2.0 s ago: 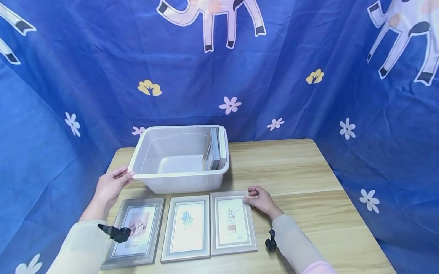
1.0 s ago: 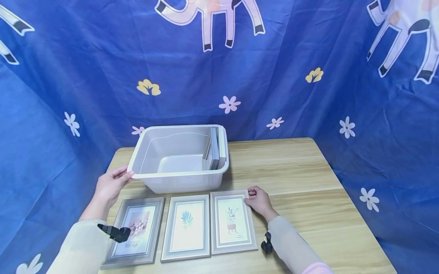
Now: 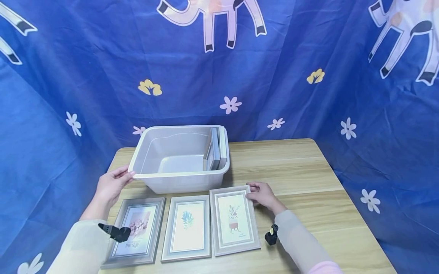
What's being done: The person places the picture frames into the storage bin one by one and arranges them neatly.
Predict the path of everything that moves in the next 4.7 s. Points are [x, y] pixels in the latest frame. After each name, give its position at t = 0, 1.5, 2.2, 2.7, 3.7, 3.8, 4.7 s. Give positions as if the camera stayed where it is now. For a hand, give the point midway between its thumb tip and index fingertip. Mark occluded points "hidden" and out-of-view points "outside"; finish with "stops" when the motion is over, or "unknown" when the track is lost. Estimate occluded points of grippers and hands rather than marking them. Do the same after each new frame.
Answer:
beige picture frame with potted plant print: [234, 219] [238, 204] [234, 178] [219, 155] [189, 129] [188, 130] [193, 141]
right hand: [235, 191] [241, 175] [245, 154] [242, 135] [207, 126] [206, 127] [191, 144]

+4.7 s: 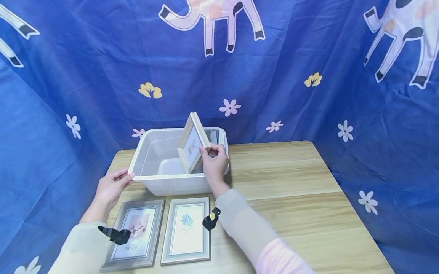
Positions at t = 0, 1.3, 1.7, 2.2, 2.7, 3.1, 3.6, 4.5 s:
beige picture frame with potted plant print: [193, 143] [202, 146] [203, 147] [204, 148] stops
right hand: [192, 146] [191, 160] [192, 162] [193, 163] [194, 164] [195, 165] [196, 165] [206, 153]

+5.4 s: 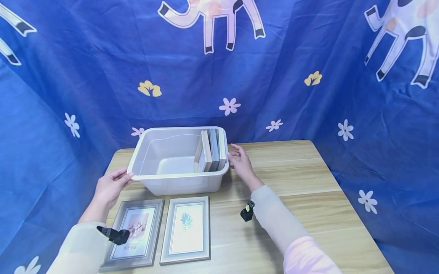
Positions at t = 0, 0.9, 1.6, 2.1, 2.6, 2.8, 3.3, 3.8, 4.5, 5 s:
left hand: [118, 171] [118, 171] [117, 171] [116, 170] [107, 176] [106, 180] [117, 190] [126, 198] [133, 200] [134, 201]

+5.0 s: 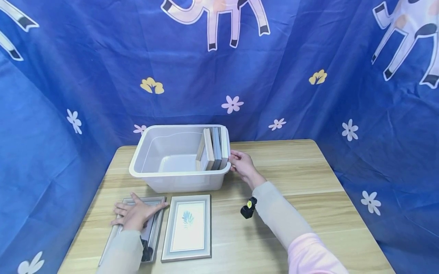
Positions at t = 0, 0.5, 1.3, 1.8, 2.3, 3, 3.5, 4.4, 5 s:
gray picture frame with pink flower print: [136, 229] [136, 229] [131, 226] [127, 219] [118, 201] [95, 172] [82, 146] [138, 123] [166, 133]
left hand: [135, 198] [136, 198] [135, 196] [126, 194] [115, 186] [89, 160] [77, 136] [134, 121] [162, 130]

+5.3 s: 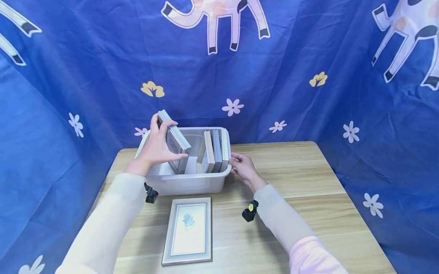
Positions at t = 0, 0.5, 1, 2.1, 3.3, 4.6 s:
gray picture frame with pink flower print: [174, 143] [183, 150] [191, 153] [200, 153] [204, 152] [203, 152]
left hand: [169, 139] [177, 149] [184, 154] [191, 157] [195, 158] [169, 153]

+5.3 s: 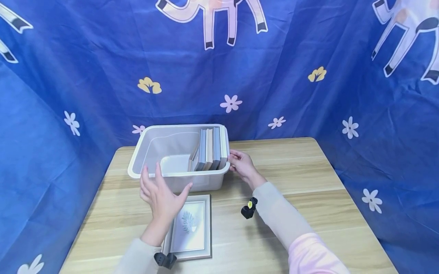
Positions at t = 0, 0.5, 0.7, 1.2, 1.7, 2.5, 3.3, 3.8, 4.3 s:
left hand: [163, 174] [160, 189] [163, 193] [175, 195] [180, 194] [182, 196] [193, 202] [195, 204] [189, 200]

